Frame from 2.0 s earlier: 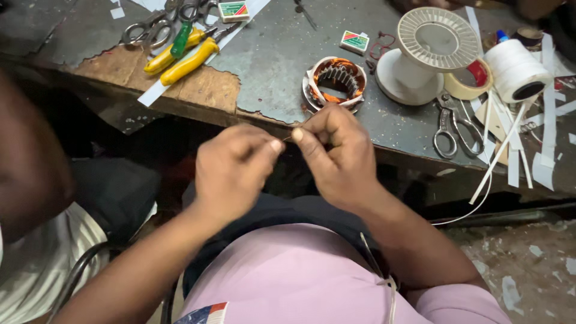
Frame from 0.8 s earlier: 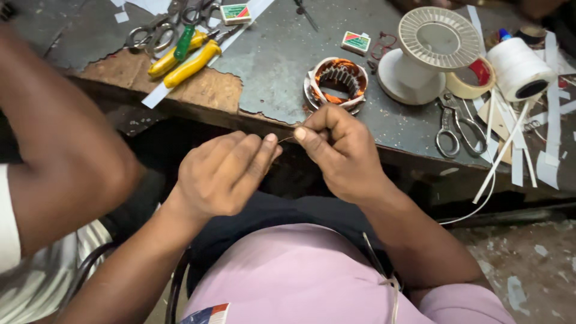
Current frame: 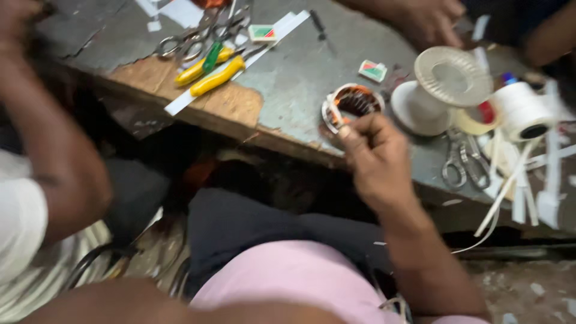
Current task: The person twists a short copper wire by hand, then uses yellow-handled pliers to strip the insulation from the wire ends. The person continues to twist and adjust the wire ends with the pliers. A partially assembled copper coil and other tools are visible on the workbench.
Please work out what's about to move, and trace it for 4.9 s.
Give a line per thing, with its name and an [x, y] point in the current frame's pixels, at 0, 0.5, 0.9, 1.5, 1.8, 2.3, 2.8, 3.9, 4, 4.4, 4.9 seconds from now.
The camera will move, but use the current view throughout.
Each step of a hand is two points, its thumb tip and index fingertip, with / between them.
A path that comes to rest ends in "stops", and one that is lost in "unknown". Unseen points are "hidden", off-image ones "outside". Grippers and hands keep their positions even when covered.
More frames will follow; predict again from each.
short thin copper wire: [302, 154] [305, 153] [309, 152] [309, 158] [303, 157] [301, 161] [303, 152] [295, 156] [293, 156] [294, 153] [259, 134]
right hand: [343, 131]/[346, 138] [345, 135]/[348, 139] [336, 147]/[339, 153] [324, 153]/[335, 158] [325, 149]/[334, 154] [320, 151]/[325, 158] [320, 151]/[330, 155] [313, 149]/[320, 156] [314, 149]/[321, 156] [311, 147]/[321, 149] [315, 156]/[313, 144]

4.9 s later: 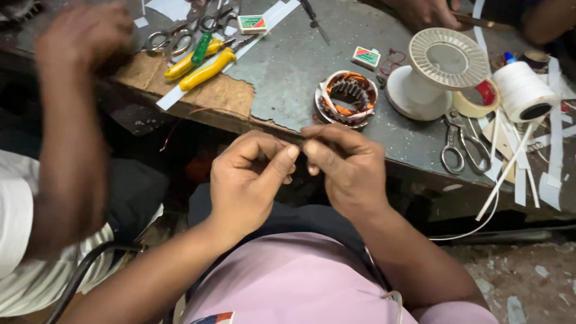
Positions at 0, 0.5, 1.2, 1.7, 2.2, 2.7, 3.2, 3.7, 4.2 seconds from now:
short thin copper wire: [252, 126] [307, 159] [270, 110] [305, 135] [311, 154] [321, 141] [319, 141] [318, 151] [322, 157]
left hand: [291, 151]/[286, 160] [305, 167]/[292, 184] [274, 129]/[276, 128] [282, 138]/[288, 137] [293, 161]/[295, 157] [299, 155]/[300, 144] [297, 152]/[300, 136] [300, 162]/[294, 153] [300, 167]/[299, 145]
right hand: [311, 146]/[308, 134] [321, 141]/[320, 144] [341, 127]/[342, 131] [337, 141]/[330, 129] [356, 126]/[343, 126] [369, 140]/[359, 154] [360, 148]/[357, 157] [356, 153]/[352, 157] [362, 140]/[364, 146]

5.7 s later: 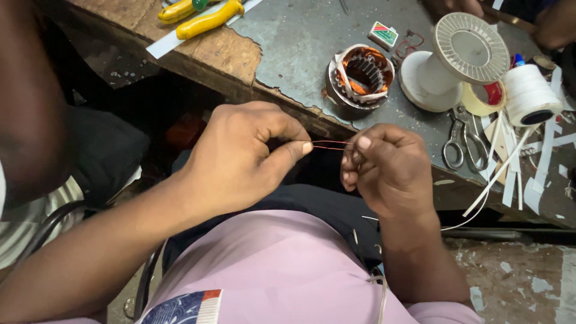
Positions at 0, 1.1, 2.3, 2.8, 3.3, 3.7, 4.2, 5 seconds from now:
short thin copper wire: [329, 144] [329, 142] [327, 132] [327, 131] [318, 158] [320, 168] [298, 115] [302, 161]
left hand: [303, 146]/[299, 141] [320, 151]/[322, 132] [310, 148]/[311, 128] [312, 149]/[313, 125] [301, 133]/[302, 114] [317, 138]/[316, 127] [298, 143]/[293, 130] [288, 123]/[280, 109]
right hand: [365, 138]/[363, 150] [349, 138]/[351, 130] [333, 133]/[332, 137] [333, 135]/[331, 138] [333, 131]/[332, 137] [331, 132]/[328, 136] [330, 129]/[330, 136] [323, 132]/[323, 140]

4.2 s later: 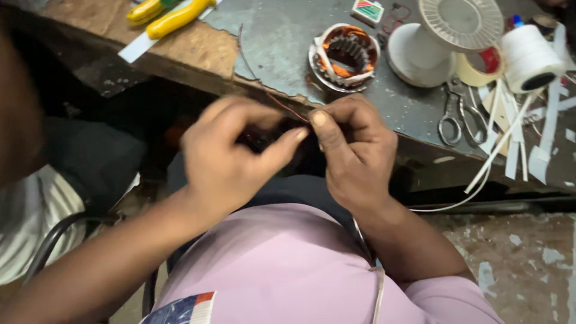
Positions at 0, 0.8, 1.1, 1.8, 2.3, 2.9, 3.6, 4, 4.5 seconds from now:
short thin copper wire: [284, 105] [293, 152] [297, 143] [306, 119] [303, 119] [298, 139] [282, 101] [297, 123] [297, 123]
left hand: [285, 134]/[279, 121] [273, 114]/[263, 101] [292, 124]/[290, 109] [297, 124]/[290, 111] [284, 122]/[286, 104] [290, 123]/[281, 108] [288, 123]/[284, 108] [286, 131]/[284, 118] [294, 123]/[288, 113]
right hand: [318, 117]/[320, 123] [311, 120]/[313, 128] [312, 117]/[312, 126] [311, 119]/[318, 123] [313, 115]/[316, 120] [312, 113]/[316, 120] stops

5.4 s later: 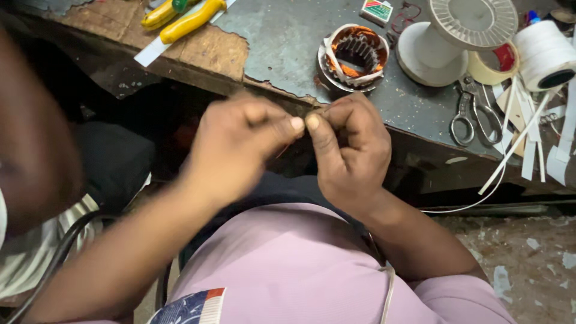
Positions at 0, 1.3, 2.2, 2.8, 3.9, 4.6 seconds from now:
short thin copper wire: [297, 133] [272, 112] [290, 137] [293, 125] [286, 141] [294, 126]
left hand: [295, 122]/[288, 122] [279, 130]/[282, 118] [274, 124]/[274, 111] [288, 129]/[286, 128] [272, 116]/[267, 108] [287, 124]/[283, 115]

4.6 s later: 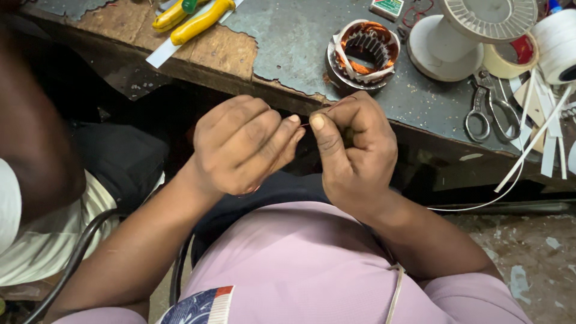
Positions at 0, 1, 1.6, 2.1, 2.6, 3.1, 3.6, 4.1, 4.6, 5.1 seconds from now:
short thin copper wire: [303, 124] [303, 122] [305, 124] [304, 112] [301, 117] [310, 116] [291, 112] [244, 112] [175, 104] [199, 102]
yellow-handled pliers: [198, 16] [198, 16] [198, 16] [198, 16] [198, 16] [198, 16] [198, 16] [198, 16] [223, 10] [226, 25]
left hand: [297, 122]/[293, 114] [282, 125]/[287, 113] [296, 131]/[285, 119] [297, 117]/[289, 110] [293, 129]/[288, 118] [300, 131]/[292, 125] [279, 132]/[269, 125] [235, 129]/[228, 127] [176, 124]/[167, 116] [193, 129]/[192, 119]
right hand: [316, 116]/[327, 125] [320, 114]/[326, 123] [316, 115]/[328, 124] [344, 112]/[362, 96] [313, 121]/[312, 120] [328, 98]/[335, 100] [290, 119]/[294, 109] [262, 101]/[260, 83] [207, 66]/[192, 34] [213, 60]/[220, 19]

